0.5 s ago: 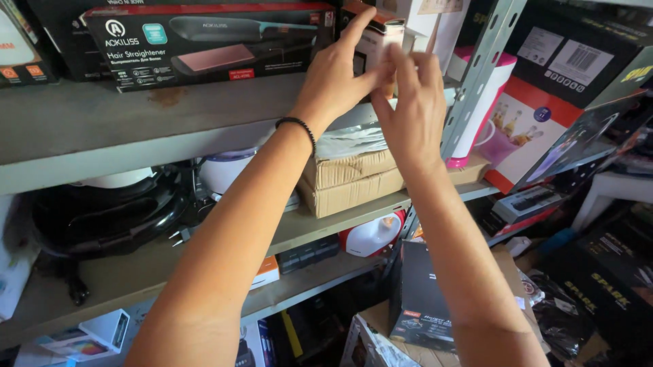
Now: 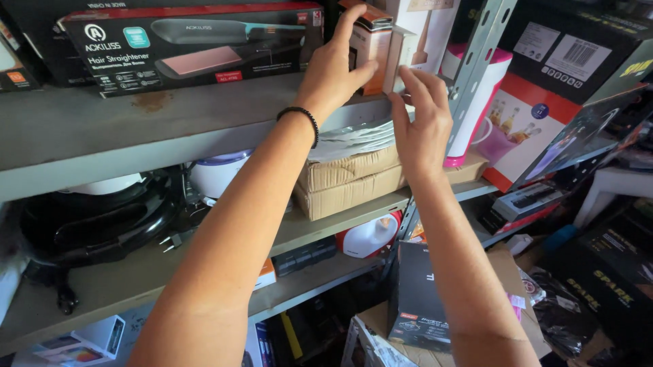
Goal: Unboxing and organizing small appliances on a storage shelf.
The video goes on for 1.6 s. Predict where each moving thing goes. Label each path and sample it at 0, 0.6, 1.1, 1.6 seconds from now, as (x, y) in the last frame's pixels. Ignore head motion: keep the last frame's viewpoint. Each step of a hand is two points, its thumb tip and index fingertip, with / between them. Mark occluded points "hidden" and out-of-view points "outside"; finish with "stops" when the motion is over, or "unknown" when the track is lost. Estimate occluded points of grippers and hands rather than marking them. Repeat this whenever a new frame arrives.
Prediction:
small orange and white box: (371, 49) (372, 75) (372, 83) (372, 83)
left hand: (374, 65)/(366, 9) (375, 65)/(357, 60) (311, 321)/(318, 315) (158, 345)/(141, 332)
right hand: (399, 92)/(403, 69) (405, 121)/(413, 97) (380, 290)/(382, 272) (343, 328)/(344, 310)

